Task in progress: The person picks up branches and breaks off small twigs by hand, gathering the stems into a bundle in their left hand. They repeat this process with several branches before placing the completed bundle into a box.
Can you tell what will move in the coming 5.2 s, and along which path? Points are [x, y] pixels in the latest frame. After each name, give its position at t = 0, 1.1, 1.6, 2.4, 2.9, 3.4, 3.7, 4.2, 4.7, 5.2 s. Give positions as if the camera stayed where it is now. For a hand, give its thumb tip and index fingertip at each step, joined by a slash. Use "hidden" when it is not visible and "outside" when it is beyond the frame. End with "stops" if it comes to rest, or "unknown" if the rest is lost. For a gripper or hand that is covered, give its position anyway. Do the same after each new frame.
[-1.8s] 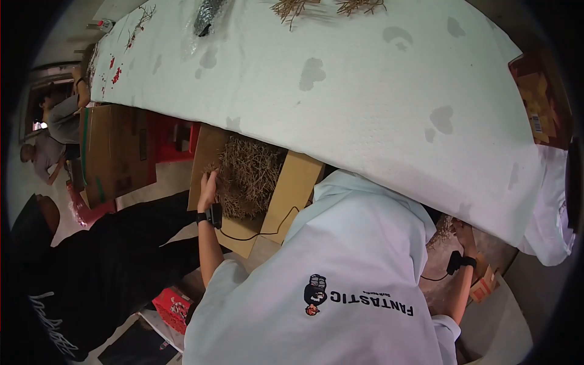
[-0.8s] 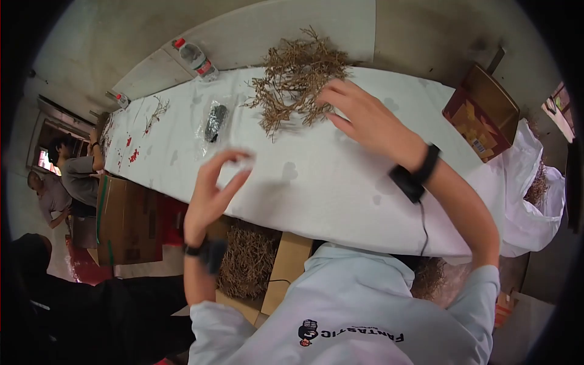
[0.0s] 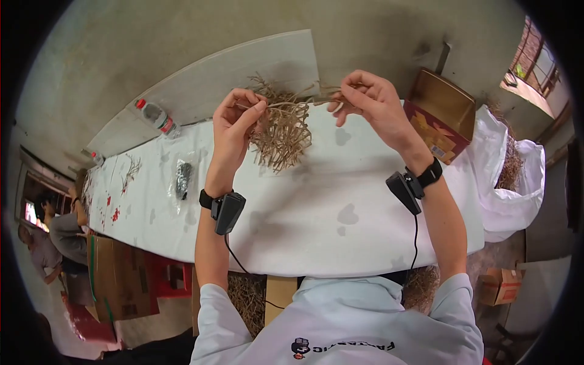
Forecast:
forked brown branch: [292, 114] [370, 171] [375, 162] [388, 164] [392, 169] [395, 170] [392, 176] [389, 188] [397, 201] [399, 176]
bundle of short brown twigs: hidden hidden hidden hidden hidden hidden hidden hidden [311, 111] [354, 135]
left hand: [262, 107]/[259, 103] [374, 146]/[378, 131] [355, 148]/[356, 144] [361, 160]/[363, 147] [368, 160]/[367, 150] [369, 133]/[366, 139] [372, 152]/[369, 141] [369, 160]/[368, 141] [335, 119]/[327, 116] [378, 148]/[349, 146]
right hand: [344, 88]/[342, 98] [385, 189]/[390, 170] [427, 159]/[430, 151] [397, 144]/[393, 146] [389, 159]/[391, 162] [379, 166]/[388, 163] [379, 162]/[384, 156] [375, 173]/[380, 164] [397, 183]/[397, 179] [398, 146]/[395, 148]

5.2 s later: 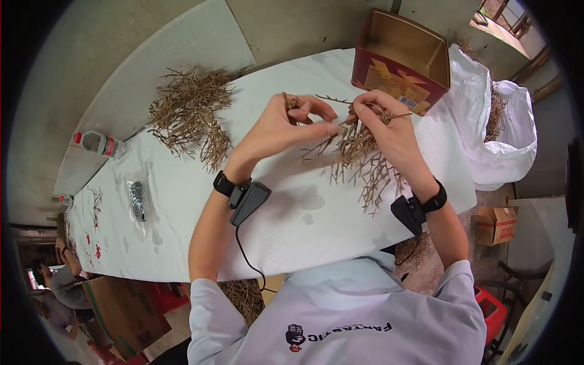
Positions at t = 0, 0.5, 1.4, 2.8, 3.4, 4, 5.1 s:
forked brown branch: [363, 146] [363, 142] [376, 153] [370, 156] [371, 164] [381, 159] [386, 141]
bundle of short brown twigs: [292, 108] [292, 107] [302, 112] [302, 106] [324, 124] [291, 109] [281, 95]
left hand: [328, 117]/[290, 123] [329, 111]/[295, 111] [328, 119]/[303, 120] [325, 117]/[308, 114] [316, 124]/[323, 123] [292, 115]/[292, 106] [312, 94]/[287, 105]
right hand: [356, 109]/[351, 111] [354, 120]/[349, 111] [362, 141]/[368, 143] [351, 131]/[343, 134] [341, 144]/[337, 141] [360, 134]/[367, 158] [388, 94]/[374, 112]

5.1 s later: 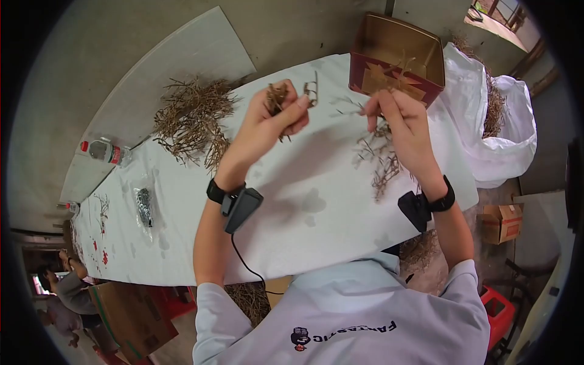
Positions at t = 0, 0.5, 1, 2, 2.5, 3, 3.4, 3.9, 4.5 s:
forked brown branch: [381, 141] [375, 149] [367, 150] [382, 161] [439, 193] [488, 258] [452, 224] [378, 163] [386, 150]
bundle of short brown twigs: [278, 102] [320, 126] [320, 124] [295, 107] [285, 110] [323, 135] [337, 147] [291, 115] [266, 103]
left hand: [307, 99]/[284, 111] [341, 126]/[340, 129] [329, 123]/[329, 123] [311, 93]/[308, 111] [291, 76]/[290, 101] [352, 147]/[329, 146] [370, 168]/[339, 163] [325, 126]/[297, 131] [297, 111]/[268, 118]
right hand: [381, 95]/[369, 114] [349, 112]/[355, 122] [352, 124]/[355, 125] [346, 163]/[343, 162] [438, 180]/[438, 181] [484, 248]/[486, 250] [470, 180]/[454, 191] [362, 113]/[350, 119] [366, 128]/[365, 139]

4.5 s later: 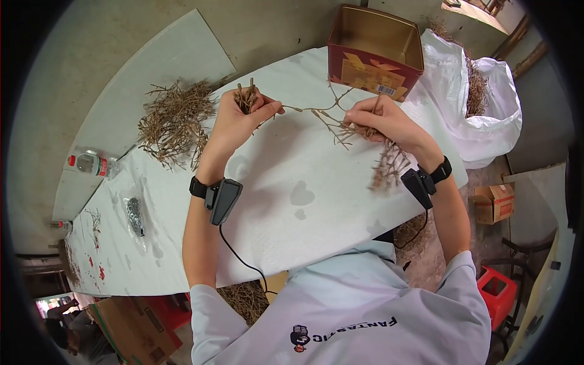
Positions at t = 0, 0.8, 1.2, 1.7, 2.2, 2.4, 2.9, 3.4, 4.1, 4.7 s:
forked brown branch: [370, 135] [370, 134] [369, 139] [372, 148] [369, 167] [379, 158] [353, 145] [354, 149] [354, 150] [347, 148]
bundle of short brown twigs: [246, 99] [211, 89] [319, 136] [295, 123] [272, 114] [206, 96] [290, 129] [308, 136] [293, 128] [306, 131]
left hand: [278, 105]/[249, 114] [248, 87]/[223, 103] [326, 139]/[307, 133] [315, 129]/[298, 120] [276, 105]/[258, 113] [229, 80]/[221, 99] [321, 128]/[303, 129] [321, 139]/[315, 134] [327, 140]/[296, 133] [325, 143]/[304, 140]
right hand: [347, 115]/[348, 127] [353, 117]/[355, 121] [346, 120]/[354, 126] [353, 132]/[366, 142] [344, 159]/[345, 161] [360, 143]/[356, 149] [352, 93]/[336, 103] [343, 106]/[329, 113] [334, 118]/[332, 117] [334, 120]/[338, 115]

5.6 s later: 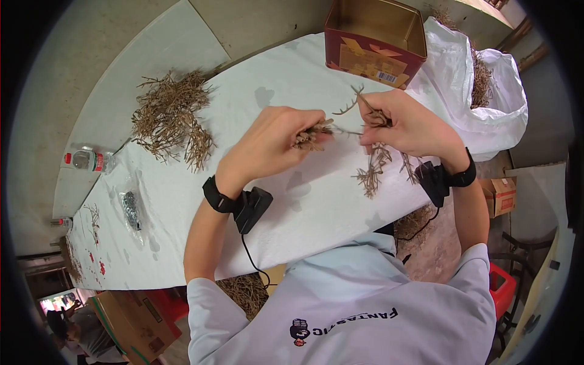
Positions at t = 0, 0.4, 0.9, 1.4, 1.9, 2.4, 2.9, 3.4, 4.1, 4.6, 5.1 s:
forked brown branch: [374, 137] [380, 123] [347, 124] [352, 132] [361, 130] [367, 130] [362, 146] [365, 118] [342, 112] [344, 108] [353, 128]
bundle of short brown twigs: [308, 137] [217, 82] [259, 99] [288, 119] [314, 137] [308, 124] [285, 107] [227, 90] [291, 115] stops
left hand: [311, 134]/[300, 129] [247, 75]/[237, 84] [291, 99]/[279, 108] [314, 137]/[294, 132] [326, 147]/[317, 137] [323, 122]/[313, 124] [274, 103]/[276, 96] [261, 87]/[246, 97] [324, 122]/[312, 112] [325, 124]/[308, 122] [303, 117]/[290, 117]
right hand: [371, 135]/[386, 121] [381, 103]/[398, 98] [335, 105]/[352, 97] [342, 140]/[344, 115] [337, 113]/[349, 101] [347, 109]/[367, 107] [352, 139]/[370, 139] [359, 108]/[376, 97] [330, 101]/[349, 95] [324, 108]/[352, 103] [337, 132]/[360, 121]

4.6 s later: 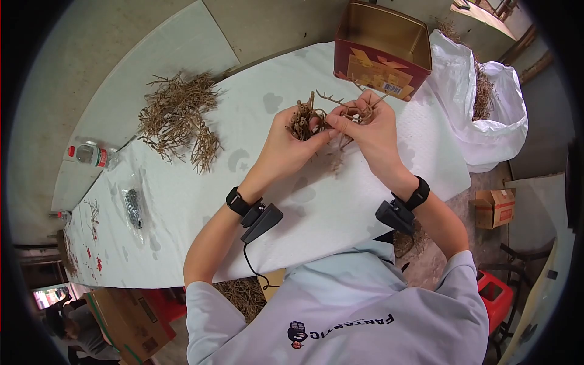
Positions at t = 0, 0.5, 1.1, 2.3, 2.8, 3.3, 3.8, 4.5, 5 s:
forked brown branch: [351, 117] [360, 137] [353, 116] [373, 96] [404, 82] [407, 96] [357, 100] [339, 92] [360, 117]
bundle of short brown twigs: [304, 121] [302, 124] [271, 107] [331, 150] [348, 145] [295, 129] [305, 132] [274, 116] [297, 130]
left hand: [333, 132]/[317, 129] [312, 124]/[299, 123] [306, 119]/[289, 119] [328, 149]/[336, 127] [340, 140]/[349, 122] [320, 131]/[316, 126] [332, 132]/[329, 127] [295, 111]/[301, 113] [312, 147]/[310, 141]
right hand: [333, 117]/[360, 112] [344, 141]/[367, 130] [351, 110]/[368, 102] [371, 81]/[378, 86] [416, 69]/[425, 75] [394, 87]/[407, 98] [345, 94]/[358, 105] [376, 98]/[363, 108] [369, 90]/[369, 94]

